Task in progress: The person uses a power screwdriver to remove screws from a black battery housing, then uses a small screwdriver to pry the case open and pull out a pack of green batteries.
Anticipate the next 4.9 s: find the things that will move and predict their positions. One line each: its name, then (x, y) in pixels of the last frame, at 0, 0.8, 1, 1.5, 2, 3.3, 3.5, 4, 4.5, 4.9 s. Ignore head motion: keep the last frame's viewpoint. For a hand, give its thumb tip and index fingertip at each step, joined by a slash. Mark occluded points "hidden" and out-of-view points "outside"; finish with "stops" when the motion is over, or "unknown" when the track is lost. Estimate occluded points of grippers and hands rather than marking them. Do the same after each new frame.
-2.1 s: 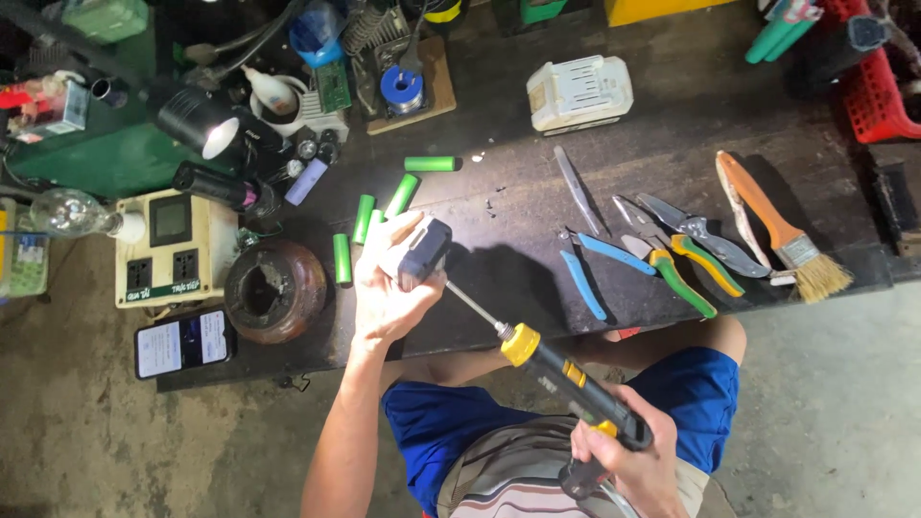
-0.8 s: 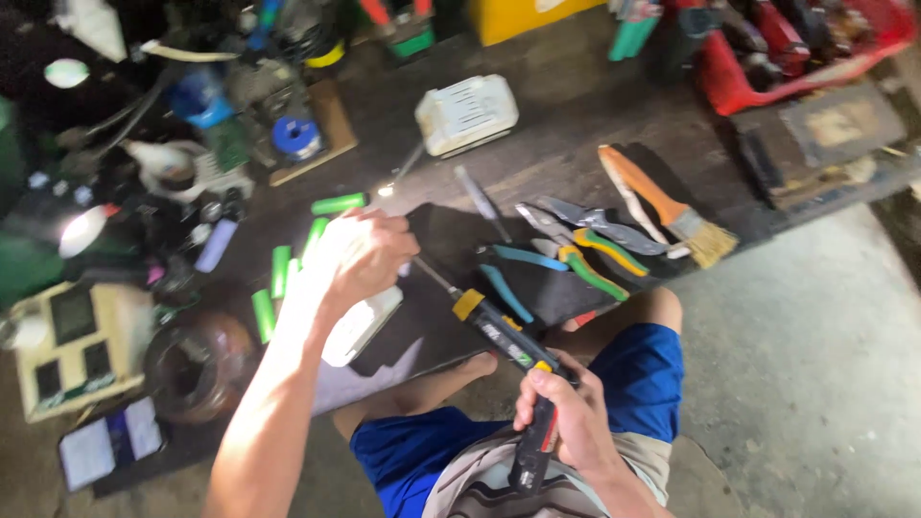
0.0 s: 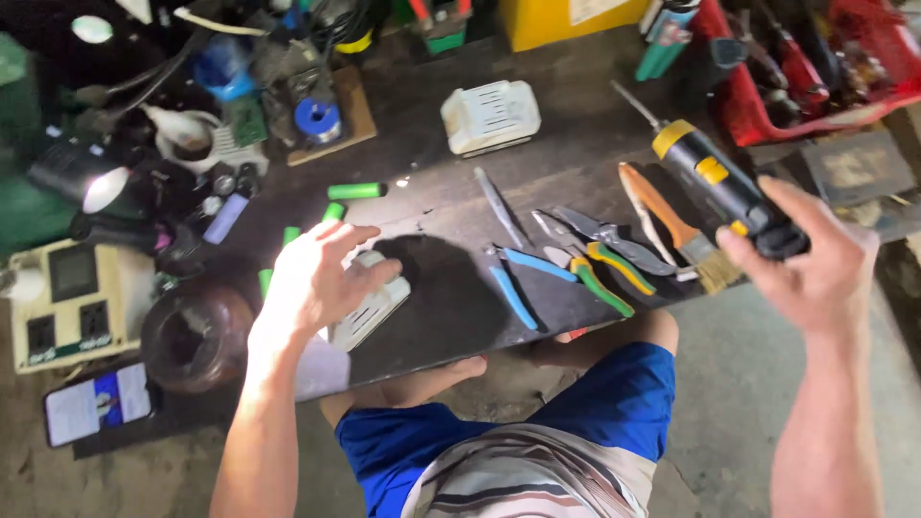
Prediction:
black and yellow power screwdriver: (719, 183) (666, 173) (659, 180) stops
white battery top cover: (368, 302) (368, 311) (372, 312) (346, 330) (330, 324) (450, 254) (455, 252) (546, 181) (545, 144) (545, 144)
black battery bottom housing: hidden hidden hidden (299, 357) (282, 361) (367, 329) stops
green cell pack with circuit board: hidden hidden hidden hidden hidden (305, 333) (305, 333) (346, 320) (334, 323) (342, 321)
left hand: (392, 271)/(377, 233) (382, 350)/(338, 296) (384, 348)/(340, 295) (366, 365)/(304, 314) (356, 363)/(299, 312) (375, 308)/(381, 281) (468, 302)/(469, 258) (382, 340)/(350, 308) (379, 361)/(322, 305) (380, 361)/(332, 311)
right hand: (728, 231)/(763, 190) (647, 239)/(677, 182) (626, 229)/(661, 179) (373, 361)/(342, 294) (351, 351)/(320, 288) (500, 248)/(431, 245) (495, 250)/(442, 246) (582, 170)/(531, 185) (567, 147)/(551, 152) (552, 155)/(577, 181)

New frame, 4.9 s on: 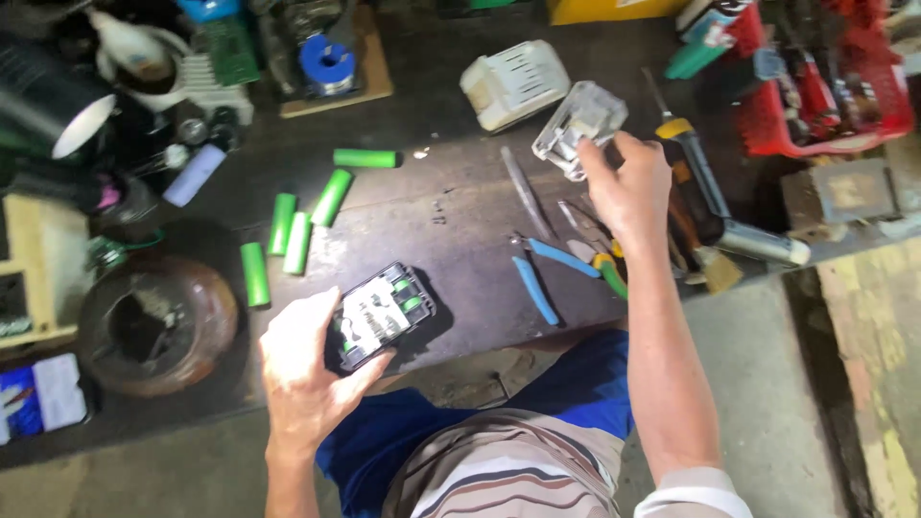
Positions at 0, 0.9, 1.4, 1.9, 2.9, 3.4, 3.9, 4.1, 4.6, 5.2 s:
green cell pack with circuit board: (378, 315) (340, 316) (336, 317) (333, 316) (348, 314) (364, 313) (364, 308) (360, 309) (343, 310) (335, 316)
metal tweezers: (527, 194) (517, 215) (452, 284) (447, 282) (508, 240) (662, 126) (607, 114) (604, 118) (517, 223) (453, 264)
right hand: (585, 142)/(605, 173) (503, 221)/(493, 213) (429, 294)/(426, 286) (428, 290)/(423, 285) (499, 240)/(502, 234) (651, 120)/(641, 133) (588, 115)/(585, 126) (587, 118)/(589, 129) (491, 228)/(491, 218) (435, 276)/(431, 262)

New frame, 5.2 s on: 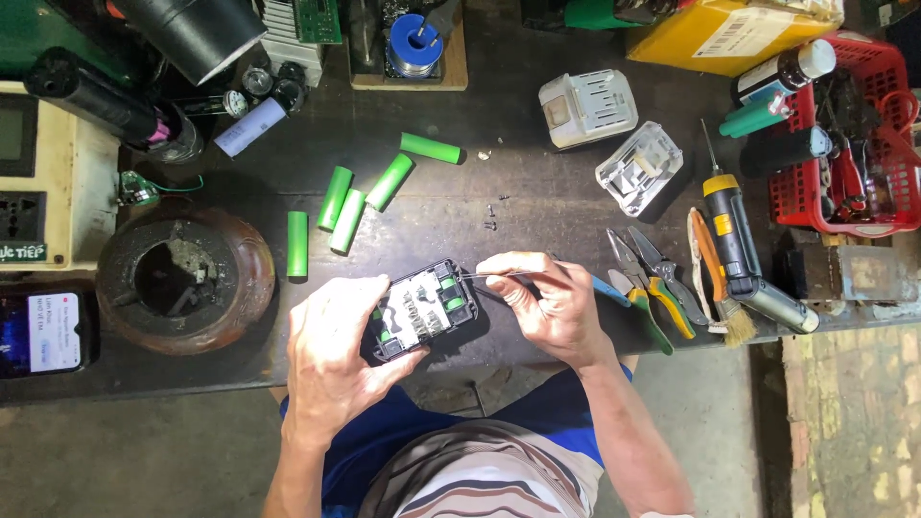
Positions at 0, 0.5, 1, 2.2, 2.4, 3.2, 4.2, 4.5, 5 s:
black battery bottom housing: (419, 312) (418, 313) (416, 313) (402, 328) (386, 347) (369, 374) (384, 394) stops
green cell pack with circuit board: (419, 309) (416, 310) (416, 311) (403, 325) (395, 341) (399, 372) (404, 388) stops
metal tweezers: (515, 273) (566, 250) (656, 159) (548, 287) stops
left hand: (421, 344)/(381, 283) (420, 348)/(380, 286) (420, 346)/(380, 285) (412, 366)/(363, 300) (405, 380)/(354, 306) (417, 429)/(378, 317) (362, 336)/(412, 304) (373, 345)/(418, 314) (375, 339)/(413, 314)
right hand: (492, 281)/(491, 267) (552, 244)/(541, 248) (657, 154)/(644, 164) (464, 343)/(479, 278) (416, 373)/(409, 302) (413, 405)/(420, 345) (407, 410)/(403, 367) (411, 406)/(400, 377) (415, 400)/(403, 377)

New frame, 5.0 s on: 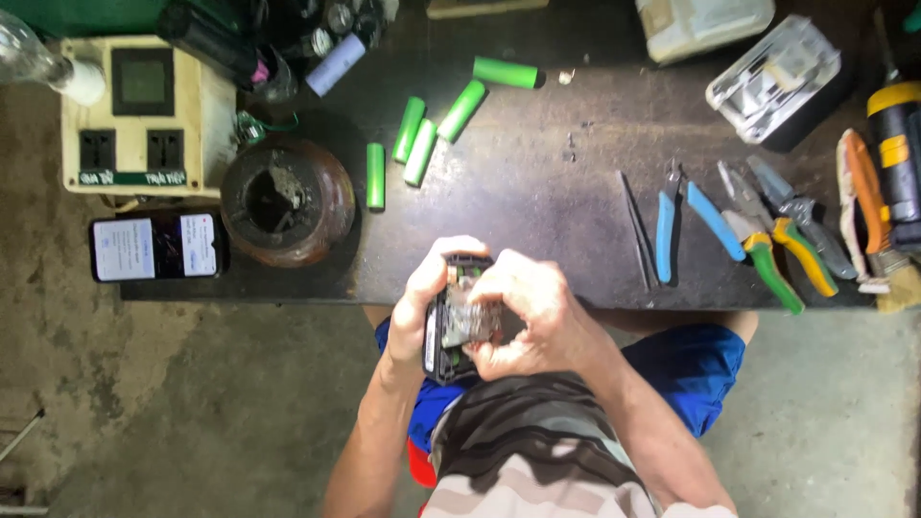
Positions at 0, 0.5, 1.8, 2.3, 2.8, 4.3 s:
black battery bottom housing: (449, 319) (462, 284) (468, 289) (477, 287) (477, 289) (470, 266)
green cell pack with circuit board: (468, 317) (477, 284) (476, 289) (484, 297) (485, 302) (494, 302)
left hand: (440, 265)/(480, 245) (434, 281)/(453, 225) (439, 278)/(436, 231) (441, 277)/(451, 241) (446, 276)/(457, 241) (450, 282)/(460, 247)
right hand: (478, 327)/(464, 302) (472, 309)/(476, 260) (486, 311)/(494, 266) (482, 321)/(481, 290) (479, 325)/(482, 295) (485, 340)/(509, 315)

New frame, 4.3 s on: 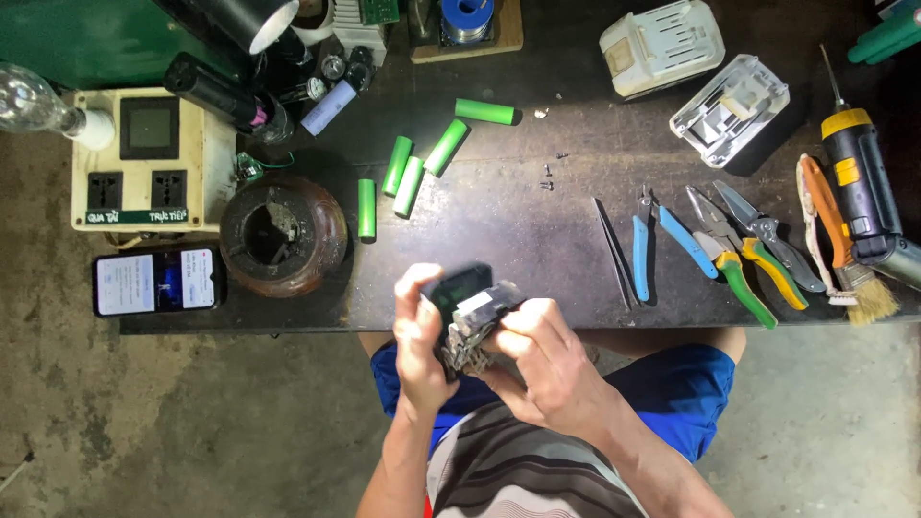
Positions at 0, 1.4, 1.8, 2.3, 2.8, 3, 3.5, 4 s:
black battery bottom housing: (456, 292) (442, 267) stops
green cell pack with circuit board: (478, 325) (603, 335) (597, 359) (535, 365) (524, 366) (509, 370) (452, 401) (394, 375)
left hand: (435, 307)/(445, 274) (409, 242)/(402, 206) (499, 359)/(496, 330) (546, 407)/(518, 338) (525, 396)/(507, 340) (488, 377)/(503, 345) (418, 408)/(441, 371) (382, 406)/(377, 360)
right hand: (470, 362)/(492, 336) (636, 353)/(633, 389) (633, 355)/(604, 316) (542, 388)/(555, 354) (541, 400)/(559, 351) (554, 399)/(581, 356) (531, 351)/(547, 312) (416, 310)/(471, 235)

